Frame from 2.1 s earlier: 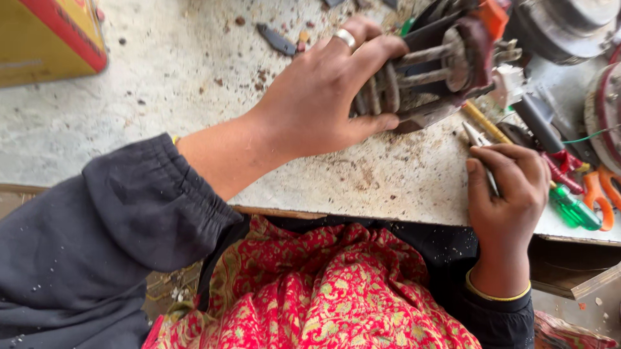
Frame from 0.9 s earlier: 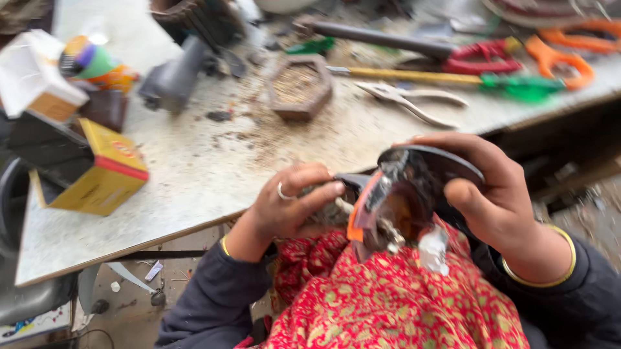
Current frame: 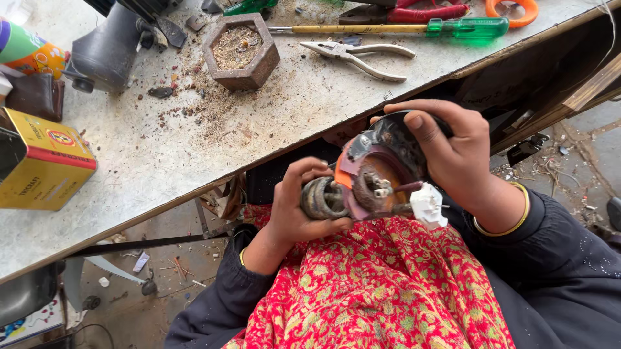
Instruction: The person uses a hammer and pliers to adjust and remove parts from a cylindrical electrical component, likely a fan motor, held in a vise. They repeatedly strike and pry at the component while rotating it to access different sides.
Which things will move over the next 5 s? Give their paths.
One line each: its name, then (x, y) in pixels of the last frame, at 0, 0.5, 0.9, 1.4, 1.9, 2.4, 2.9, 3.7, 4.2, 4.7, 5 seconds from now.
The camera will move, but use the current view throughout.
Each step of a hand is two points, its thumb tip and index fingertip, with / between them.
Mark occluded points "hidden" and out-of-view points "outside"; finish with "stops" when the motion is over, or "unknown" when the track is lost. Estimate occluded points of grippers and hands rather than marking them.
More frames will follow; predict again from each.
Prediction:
coiled heating element assembly: (374, 179) (388, 188) (329, 164) (315, 138) (317, 135) (262, 119) (243, 116) (278, 104) (300, 99) (311, 119) (301, 129)
left hand: (352, 225)/(321, 154) (325, 230)/(343, 179) (314, 211)/(287, 161) (294, 206)/(252, 165) (304, 205)/(276, 165) (277, 159)/(221, 137) (250, 149)/(202, 138) (289, 160)/(239, 133) (276, 163)/(294, 143) (334, 190)/(337, 156) (346, 195)/(340, 168)
right hand: (407, 113)/(393, 107) (456, 103)/(423, 94) (415, 89)/(409, 54) (354, 152)/(394, 58) (348, 148)/(360, 81) (350, 134)/(370, 67) (340, 149)/(335, 101) (343, 152)/(325, 101) (359, 136)/(355, 88) (348, 157)/(336, 120) (336, 172)/(324, 141)

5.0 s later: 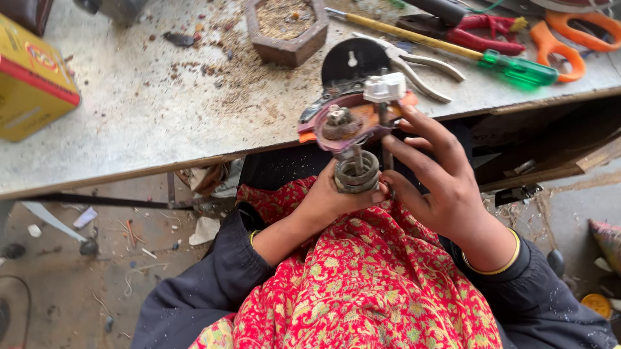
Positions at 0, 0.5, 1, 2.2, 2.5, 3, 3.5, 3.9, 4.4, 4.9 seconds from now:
coiled heating element assembly: (354, 121) (372, 125) (386, 134) outside outside outside outside outside outside (289, 2)
hammer with dark handle: (437, 8) (437, 8) (437, 8) outside outside (551, 51) (567, 26) (558, 30) (353, 12) (388, 30)
left hand: (379, 198)/(375, 170) (382, 195)/(377, 162) (378, 193)/(368, 148) outside/(206, 13) outside/(211, 1) outside outside outside/(211, 2) outside/(234, 2) outside/(229, 8)
right hand: (385, 174)/(388, 140) (391, 167)/(400, 146) (459, 157)/(476, 141) outside outside (385, 78)/(430, 2) (496, 59)/(492, 44) (403, 105)/(423, 47) (377, 101)/(384, 18) (411, 116)/(412, 51)

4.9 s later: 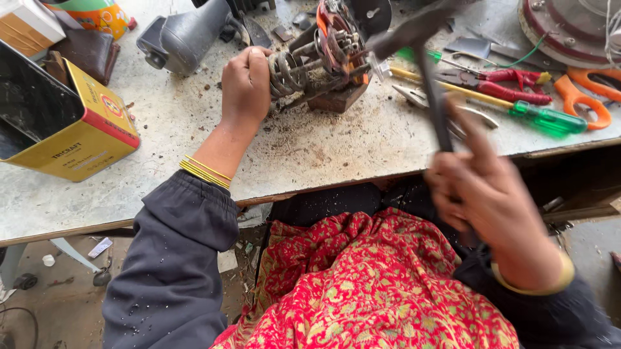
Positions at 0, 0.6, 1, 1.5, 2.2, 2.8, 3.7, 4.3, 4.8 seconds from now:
coiled heating element assembly: (328, 53) (322, 49) (309, 63) (303, 56) (318, 58) (311, 79) (304, 75) (313, 67) (327, 53)
hammer with dark handle: (430, 87) (474, 82) (365, 96) (357, 82) (401, 50) (456, 82) stops
left hand: (256, 49)/(273, 57) (248, 53)/(264, 59) (249, 61)/(264, 71) (245, 55)/(262, 64) (248, 57)/(263, 69) (246, 70)/(250, 81) (244, 68)/(259, 78) (250, 61)/(263, 69) (259, 60)/(266, 69)
right hand: (451, 163)/(451, 105) (459, 148)/(468, 103) (395, 156)/(395, 108) (381, 150)/(382, 96) (427, 86)/(426, 64) (496, 144)/(506, 134) (483, 162)/(489, 153) (493, 170)/(494, 166) unknown

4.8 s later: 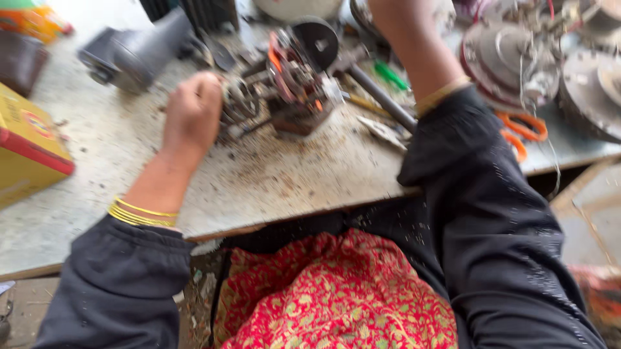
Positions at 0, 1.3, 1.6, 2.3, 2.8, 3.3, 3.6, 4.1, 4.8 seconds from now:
coiled heating element assembly: (286, 76) (281, 83) (282, 82) (283, 77) (281, 74) (276, 92) (281, 81) (282, 85) (286, 92)
silver needle-nose pliers: (385, 134) (385, 134) (385, 134) (385, 134) (385, 134) (385, 134) (385, 134) (396, 142) (361, 175)
hammer with dark handle: (376, 92) (409, 77) (502, 91) (378, 67) (356, 85) (362, 88) (400, 72) (421, 89) (421, 89)
left hand: (211, 77)/(218, 86) (222, 74)/(223, 102) (222, 77)/(226, 101) (222, 79)/(227, 98) (219, 79)/(224, 92) (216, 82)/(222, 94) (216, 81)/(222, 99) (215, 85)/(222, 89) (223, 90)/(226, 87)

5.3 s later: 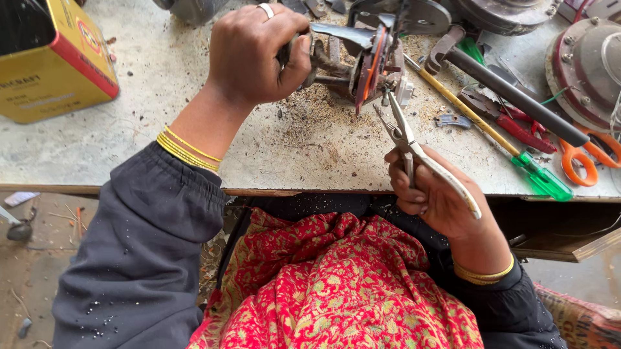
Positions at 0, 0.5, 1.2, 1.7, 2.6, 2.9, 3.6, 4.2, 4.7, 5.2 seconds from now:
coiled heating element assembly: (369, 60) (365, 68) (364, 67) (365, 74) (347, 54) (341, 49) (347, 51) stops
silver needle-nose pliers: (415, 150) (399, 145) (406, 145) (397, 140) (416, 152) (425, 131) stops
red-handled pliers: (509, 121) (509, 121) (509, 121) (509, 121) (509, 121) (509, 121) (523, 124) (608, 121) (426, 152) (419, 138)
left hand: (297, 39)/(299, 31) (290, 46)/(296, 37) (308, 46)/(296, 40) (310, 48)/(291, 45) (303, 35)/(279, 54) (311, 39)/(287, 57) (311, 45)/(288, 57) (314, 51)/(286, 57) (317, 56)/(280, 62) (316, 54)/(277, 66)
right hand: (428, 158)/(393, 159) (458, 158)/(403, 169) (423, 172)/(413, 173) (416, 165)/(435, 164) (429, 154)/(437, 139) (513, 120)/(518, 112) (536, 121)/(530, 112) (598, 132)/(591, 121) (421, 179)/(399, 170) (410, 157)/(390, 156)

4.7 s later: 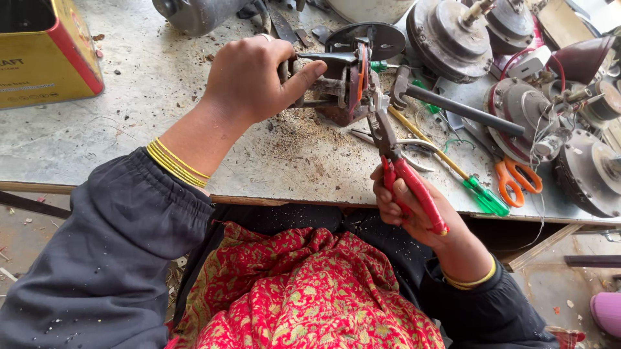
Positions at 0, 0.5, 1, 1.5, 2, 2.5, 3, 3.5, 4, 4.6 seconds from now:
red-handled pliers: (398, 165) (385, 152) (377, 151) (375, 154) (396, 157) (401, 141) (419, 152) (404, 160) (400, 157) (393, 155)
left hand: (322, 70)/(281, 72) (321, 69)/(278, 74) (321, 67)/(277, 72) (333, 99)/(277, 79) (333, 98)/(278, 84) (327, 86)/(277, 84) (315, 84)/(268, 81) (316, 91)/(275, 75) (318, 95)/(281, 69) (324, 101)/(277, 80)
right hand: (401, 184)/(378, 178) (391, 166)/(371, 165) (436, 151)/(368, 163) (396, 187)/(366, 170) (406, 190)/(393, 173) (403, 174)/(414, 145) (444, 177)/(407, 154) (413, 174)/(386, 163) (414, 179)/(381, 163) (420, 173)/(380, 167)

